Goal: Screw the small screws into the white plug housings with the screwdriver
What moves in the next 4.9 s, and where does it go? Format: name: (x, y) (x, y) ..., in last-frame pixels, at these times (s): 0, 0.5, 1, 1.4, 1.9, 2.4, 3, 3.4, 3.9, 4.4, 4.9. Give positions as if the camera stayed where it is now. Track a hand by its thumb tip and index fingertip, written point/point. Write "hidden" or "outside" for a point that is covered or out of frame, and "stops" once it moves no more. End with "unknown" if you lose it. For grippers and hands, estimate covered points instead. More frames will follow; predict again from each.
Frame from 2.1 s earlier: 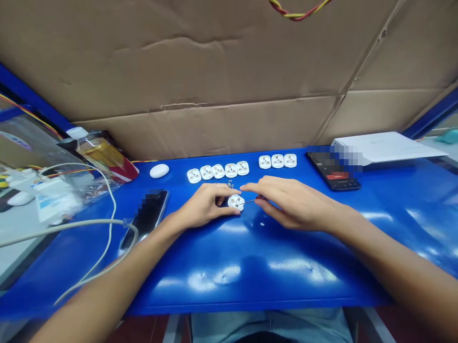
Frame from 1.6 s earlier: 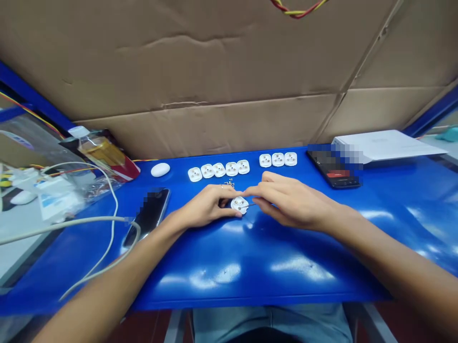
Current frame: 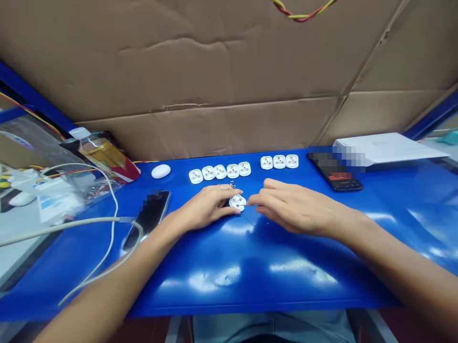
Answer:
red-handled screwdriver: (255, 204) (255, 202) (260, 201) (261, 200) (261, 197) (262, 201) (259, 199) (260, 199) stops
right hand: (262, 208)/(252, 211) (258, 207)/(254, 206) (260, 204)/(256, 204) (260, 206)/(253, 201) (259, 204)/(251, 196) (256, 203)/(255, 198) (261, 202)/(254, 200) (260, 203)/(253, 199) stops

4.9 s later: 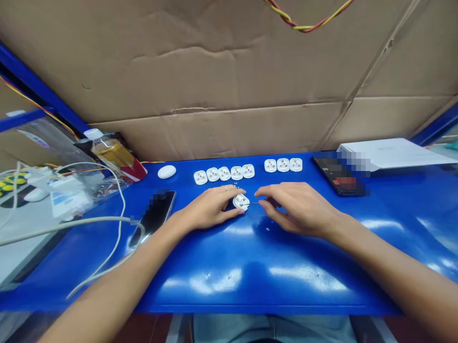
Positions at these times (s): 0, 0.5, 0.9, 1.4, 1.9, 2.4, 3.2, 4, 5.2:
red-handled screwdriver: (268, 200) (266, 200) (269, 196) (264, 191) (262, 191) (269, 195) (269, 197) (264, 200) (267, 197)
left hand: (245, 212)/(248, 198) (245, 212)/(248, 198) (247, 214)/(251, 189) (240, 190)/(243, 188) (238, 189)/(243, 184) (236, 183)/(241, 180) (246, 215)/(250, 196) (246, 215)/(253, 198) (244, 212)/(250, 195)
right hand: (263, 204)/(256, 197) (263, 204)/(256, 199) (269, 198)/(262, 195) (265, 195)/(258, 192) (266, 194)/(258, 192) (272, 195)/(263, 191) (271, 198)/(261, 191) (264, 200)/(256, 202) (263, 200)/(260, 193)

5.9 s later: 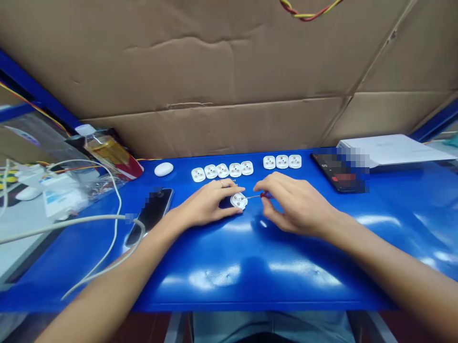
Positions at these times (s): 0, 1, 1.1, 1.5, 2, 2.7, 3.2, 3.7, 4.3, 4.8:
red-handled screwdriver: (264, 194) (265, 194) (263, 194) (262, 195) (265, 194) (264, 192) (265, 192) (265, 194) (268, 192) (266, 182)
left hand: (241, 211)/(249, 194) (241, 210)/(248, 193) (241, 211)/(248, 193) (241, 210)/(248, 193) (241, 210)/(248, 193) (241, 211)/(247, 193) (241, 211)/(247, 194) (241, 211)/(248, 194) (242, 210)/(249, 190) (237, 185)/(239, 184)
right hand: (266, 199)/(256, 194) (262, 196)/(257, 190) (262, 195)/(258, 189) (261, 197)/(254, 190) (266, 194)/(257, 190) (265, 197)/(255, 187) (264, 195)/(257, 186) (262, 194)/(259, 189) (269, 192)/(258, 190) (268, 186)/(258, 180)

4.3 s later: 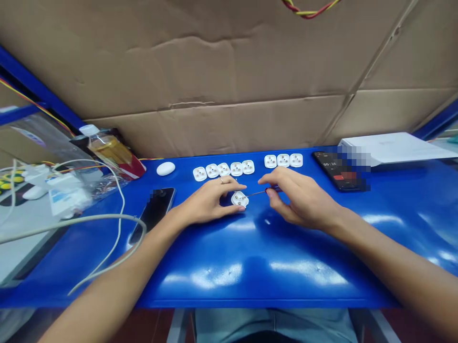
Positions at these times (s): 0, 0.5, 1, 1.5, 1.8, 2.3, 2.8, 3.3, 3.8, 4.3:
red-handled screwdriver: (269, 191) (267, 181) (283, 180) (263, 203) (271, 188) (273, 175) (272, 178) (277, 175) (278, 175) (275, 190)
white plug housing: (240, 200) (240, 200) (240, 200) (249, 197) (260, 182) (262, 169) (259, 166) stops
white plug housing: (270, 161) (270, 161) (270, 161) (270, 161) (270, 161) (270, 161) (270, 161) (269, 161) (271, 164) (265, 180)
left hand: (244, 209)/(250, 189) (238, 184)/(240, 183) (236, 184)/(234, 183) (244, 199)/(248, 194) (242, 197)/(242, 196) (239, 194)/(238, 197) (237, 194)/(238, 194) (237, 194)/(237, 195) stops
right hand: (270, 191)/(259, 188) (269, 184)/(259, 179) (269, 183)/(270, 186) (252, 207)/(245, 188) (262, 189)/(260, 177) (265, 175)/(264, 164) (265, 178)/(263, 173) (270, 173)/(271, 159) (270, 175)/(272, 166) (266, 194)/(267, 188)

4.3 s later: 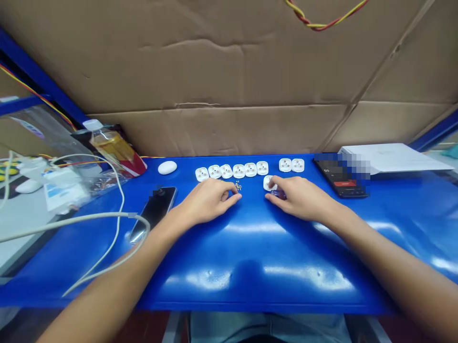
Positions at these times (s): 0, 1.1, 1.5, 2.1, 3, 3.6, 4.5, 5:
red-handled screwdriver: (278, 193) (278, 190) (279, 191) (280, 192) (272, 193) (270, 193) (270, 196) (269, 197)
white plug housing: (270, 183) (243, 209) (244, 208) (243, 208) (241, 205) stops
left hand: (239, 196)/(238, 198) (248, 223)/(247, 204) (249, 221)/(245, 206) (249, 221)/(246, 206) (246, 216)/(247, 206) (247, 215)/(249, 202) stops
right hand: (268, 196)/(269, 191) (269, 187)/(273, 190) (271, 188)/(275, 194) (274, 189)/(276, 194) (267, 196)/(259, 189) (269, 198)/(262, 188) (271, 201)/(259, 195) (269, 203)/(259, 196)

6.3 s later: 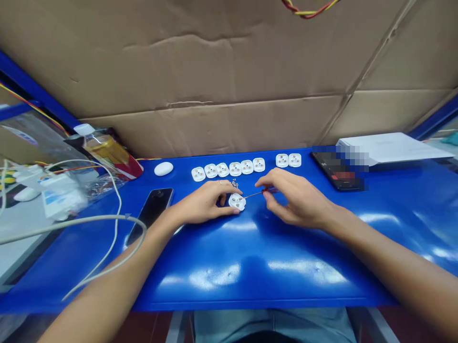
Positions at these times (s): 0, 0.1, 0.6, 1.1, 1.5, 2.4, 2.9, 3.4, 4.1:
red-handled screwdriver: (266, 191) (265, 190) (266, 191) (265, 192) (264, 193) (269, 183) (265, 181) (265, 178) (266, 184)
left hand: (243, 213)/(246, 197) (243, 212)/(246, 197) (242, 212)/(244, 198) (242, 211)/(243, 198) (241, 211)/(244, 197) (241, 197)/(242, 185) (240, 194)/(248, 188) (236, 188)/(243, 182) (242, 217)/(240, 195)
right hand: (267, 196)/(257, 190) (267, 196)/(258, 189) (265, 197)/(258, 187) (264, 196)/(257, 184) (267, 198)/(257, 191) (276, 189)/(265, 189) (267, 185)/(259, 184) (267, 182)/(261, 180) (266, 188)/(262, 184)

